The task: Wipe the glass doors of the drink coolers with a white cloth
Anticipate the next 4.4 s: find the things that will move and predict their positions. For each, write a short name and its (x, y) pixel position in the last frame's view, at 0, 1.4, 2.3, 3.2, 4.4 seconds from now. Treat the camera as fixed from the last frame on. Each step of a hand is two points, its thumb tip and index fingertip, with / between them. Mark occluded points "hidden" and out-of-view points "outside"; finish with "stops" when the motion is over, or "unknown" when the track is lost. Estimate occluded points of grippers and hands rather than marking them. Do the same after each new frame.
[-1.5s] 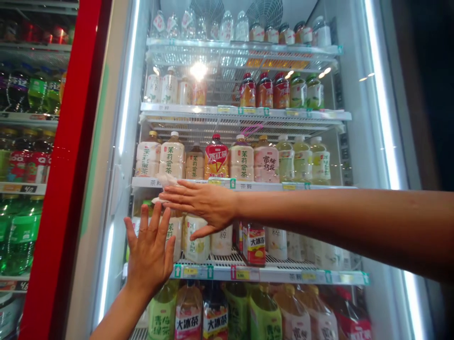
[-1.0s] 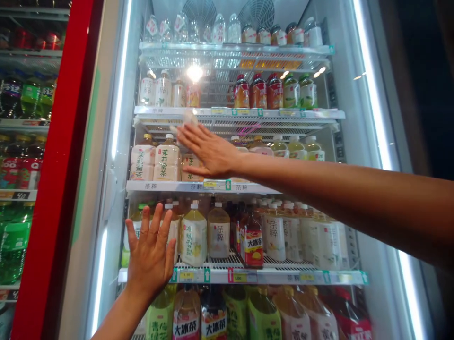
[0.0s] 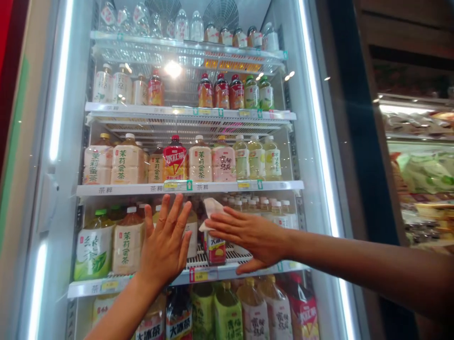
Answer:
white cloth: (212, 211) (298, 169) (232, 202) (150, 206) (223, 307)
left hand: (188, 231)/(189, 204) (236, 228)/(244, 202) (211, 228)/(217, 201) (131, 237)/(127, 209) (178, 339)/(179, 307)
right hand: (235, 255)/(212, 207) (274, 232)/(279, 188) (244, 258)/(232, 209) (167, 261)/(144, 214) outside/(200, 304)

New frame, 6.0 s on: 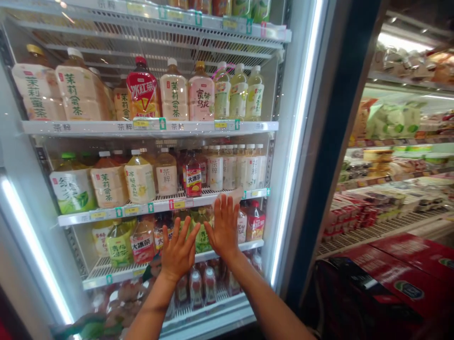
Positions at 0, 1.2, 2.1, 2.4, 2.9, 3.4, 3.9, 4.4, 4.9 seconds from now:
white cloth: (231, 197) (154, 257) (137, 221) (128, 253) (103, 233) (124, 179) (150, 125) (184, 119) (212, 170)
left hand: (195, 241)/(199, 225) (131, 263)/(127, 251) (119, 271)/(118, 256) (97, 258)/(84, 242) (87, 256)/(71, 239) (110, 225)/(102, 205) (126, 204)/(118, 181) (147, 208)/(143, 187) (153, 210)/(153, 191)
right hand: (205, 228)/(216, 209) (158, 290)/(145, 273) (144, 270)/(125, 247) (140, 281)/(117, 264) (121, 267)/(95, 244) (140, 230)/(118, 198) (148, 201)/(131, 159) (168, 192)/(162, 148) (185, 215)/(197, 183)

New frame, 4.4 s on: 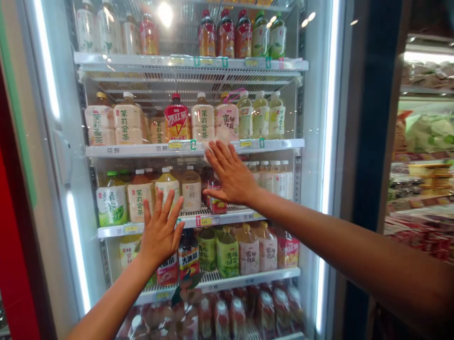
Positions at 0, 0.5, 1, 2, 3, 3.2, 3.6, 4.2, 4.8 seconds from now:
white cloth: (221, 139) (246, 185) (220, 240) (219, 263) (267, 221) (290, 202) (327, 193) (303, 237) (265, 192)
left hand: (182, 222)/(182, 200) (187, 224)/(189, 204) (185, 237)/(185, 220) (186, 240)/(186, 222) (219, 249)/(226, 230) (242, 239)/(251, 219) (246, 239)/(255, 220) (246, 239)/(254, 220) (217, 231)/(223, 210)
right hand: (203, 206)/(201, 165) (218, 231)/(231, 198) (192, 264)/(202, 237) (190, 285)/(207, 250) (235, 252)/(251, 225) (252, 233)/(272, 209) (286, 222)/(307, 202) (272, 249)/(295, 229) (229, 230)/(242, 200)

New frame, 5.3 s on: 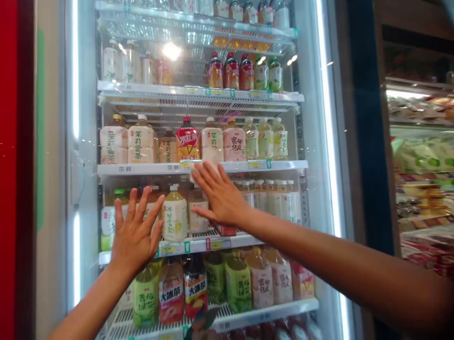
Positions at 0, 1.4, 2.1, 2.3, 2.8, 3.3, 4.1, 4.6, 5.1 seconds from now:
white cloth: (211, 161) (256, 134) (310, 135) (306, 154) (241, 180) (171, 168) (164, 190) (211, 236) (210, 216)
left hand: (164, 222)/(164, 198) (201, 200)/(210, 174) (254, 186)/(270, 160) (255, 184)/(267, 159) (209, 203)/(225, 179) (155, 213)/(157, 185) (168, 214)/(164, 187) (221, 264)/(232, 234) (219, 261)/(227, 232)
right hand: (190, 224)/(189, 183) (226, 191)/(232, 150) (276, 170)/(287, 138) (278, 181)/(295, 148) (242, 219)/(234, 181) (171, 219)/(157, 181) (204, 226)/(190, 208) (256, 248)/(256, 216) (252, 259)/(258, 227)

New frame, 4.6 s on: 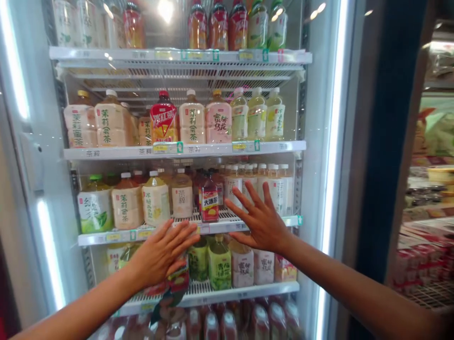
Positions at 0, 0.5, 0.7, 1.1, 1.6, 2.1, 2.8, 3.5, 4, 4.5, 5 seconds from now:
white cloth: (177, 225) (175, 205) (174, 199) (172, 181) (180, 200) hidden hidden hidden hidden hidden hidden
left hand: (187, 252)/(197, 224) (185, 249)/(192, 221) (192, 247)/(194, 218) (181, 220)/(187, 195) (190, 234)/(195, 208) (171, 262)/(172, 238) (187, 247)/(190, 222) (202, 249)/(206, 225) (178, 263)/(168, 239) (141, 273)/(128, 251) (150, 279)/(144, 259)
right hand: (226, 237)/(224, 205) (222, 247)/(226, 218) (221, 248)/(226, 219) unknown

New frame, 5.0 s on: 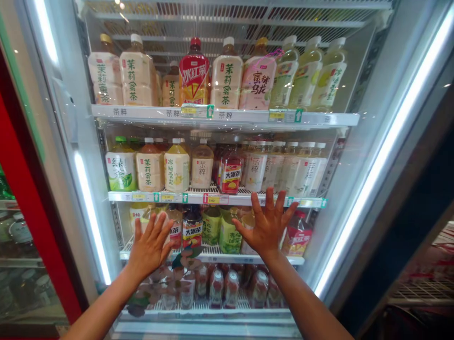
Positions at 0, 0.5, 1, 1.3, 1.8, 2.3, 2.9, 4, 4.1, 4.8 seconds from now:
white cloth: hidden (188, 218) (205, 229) hidden hidden hidden (178, 243) hidden hidden hidden
left hand: (174, 232)/(172, 214) (200, 239)/(203, 220) (211, 249)/(217, 232) (215, 258)/(226, 244) (215, 260)/(228, 247) (211, 249)/(217, 232) (189, 259)/(189, 243) (164, 245)/(158, 229) (167, 226)/(159, 208) (202, 249)/(206, 233)
right hand: (233, 217)/(254, 194) (232, 217)/(254, 194) (230, 235)/(250, 214) (229, 248)/(247, 234) stops

